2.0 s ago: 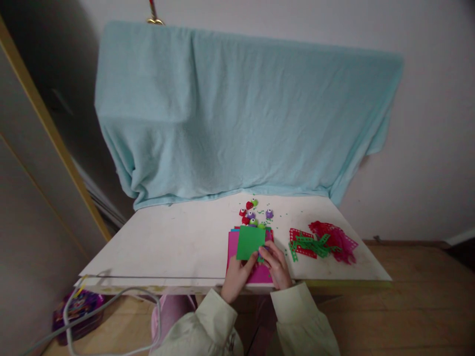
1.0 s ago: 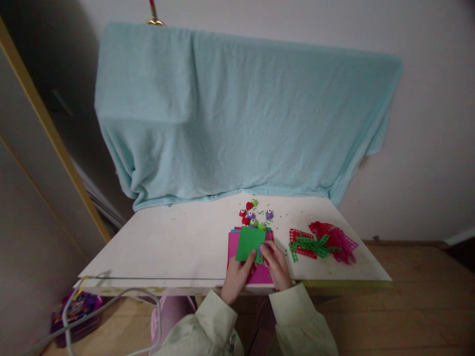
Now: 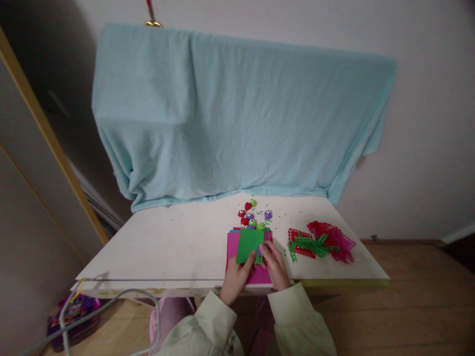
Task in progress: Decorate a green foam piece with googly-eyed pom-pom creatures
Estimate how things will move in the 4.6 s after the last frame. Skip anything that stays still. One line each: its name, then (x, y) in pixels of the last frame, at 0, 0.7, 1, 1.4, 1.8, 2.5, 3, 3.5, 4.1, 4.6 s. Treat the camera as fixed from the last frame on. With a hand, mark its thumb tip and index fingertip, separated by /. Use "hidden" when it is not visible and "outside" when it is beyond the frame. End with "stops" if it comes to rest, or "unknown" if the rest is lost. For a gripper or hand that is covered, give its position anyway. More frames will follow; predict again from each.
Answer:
green sheet with punched edge: (250, 244) (251, 247) (250, 246) (249, 247) (249, 246) (240, 241) (236, 241) stops
purple googly-eyed craft punch: (263, 252) (263, 254) (262, 253) (263, 251) (266, 247) (271, 245) stops
left hand: (254, 254)/(255, 264) (255, 255)/(255, 266) (256, 255)/(256, 266) (254, 254)/(255, 265) (254, 254)/(254, 266) (246, 248)/(251, 254) stops
right hand: (262, 247)/(260, 246) (261, 248)/(261, 250) (261, 248)/(261, 251) (265, 244)/(263, 247) (268, 243)/(265, 241) (276, 240)/(272, 243) (276, 240)/(272, 241) (277, 240)/(271, 240) (277, 241)/(272, 244) (277, 241)/(273, 244)

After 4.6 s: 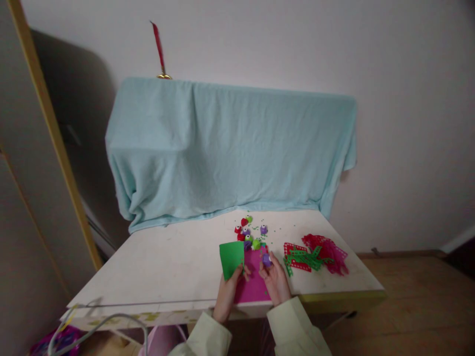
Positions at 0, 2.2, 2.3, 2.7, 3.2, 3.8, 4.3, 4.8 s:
left hand: (242, 265)/(245, 270) (243, 263)/(245, 267) (244, 263)/(246, 269) (245, 264)/(251, 277) (245, 265)/(249, 276) (245, 263)/(247, 268) (246, 263)/(246, 262) (247, 263)/(246, 260)

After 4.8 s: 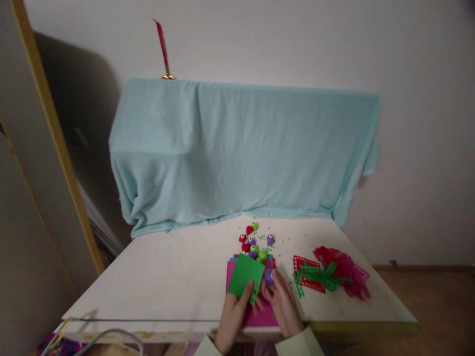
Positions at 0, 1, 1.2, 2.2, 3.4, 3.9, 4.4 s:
right hand: (275, 273)/(268, 279) (275, 272)/(269, 277) (275, 272)/(269, 276) (270, 277)/(264, 283) (264, 281)/(261, 279) stops

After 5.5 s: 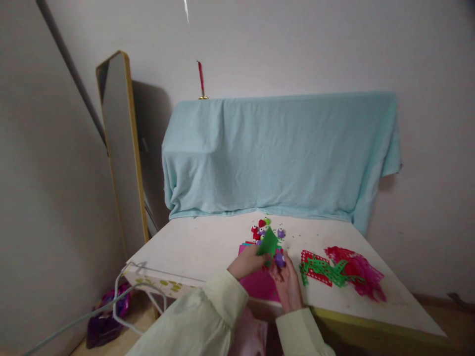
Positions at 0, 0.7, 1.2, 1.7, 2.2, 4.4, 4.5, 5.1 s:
green sheet with punched edge: (268, 244) (256, 212) (256, 217) (256, 219) (258, 220) stops
purple googly-eyed craft punch: (279, 258) (271, 215) (269, 220) stops
left hand: (274, 259)/(271, 263) (259, 215)/(257, 231) (262, 221)/(260, 234) (261, 224)/(259, 229) (263, 226)/(262, 229) stops
right hand: (286, 253)/(278, 259) (273, 212)/(272, 216) (272, 217)/(270, 224) (270, 219)/(269, 223) (267, 221)/(268, 227) stops

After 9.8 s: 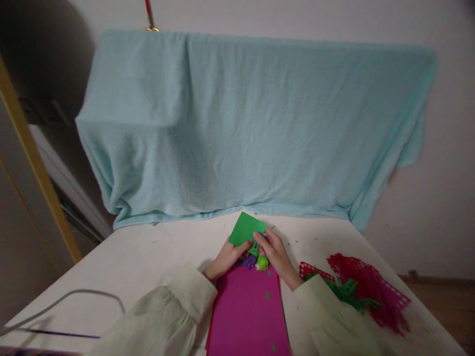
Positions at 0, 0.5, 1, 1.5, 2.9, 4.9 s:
right hand: (256, 234)/(256, 238) (256, 235)/(257, 240) (257, 234)/(257, 240) (256, 235)/(257, 241) (264, 228)/(260, 231) (261, 234)/(260, 236)

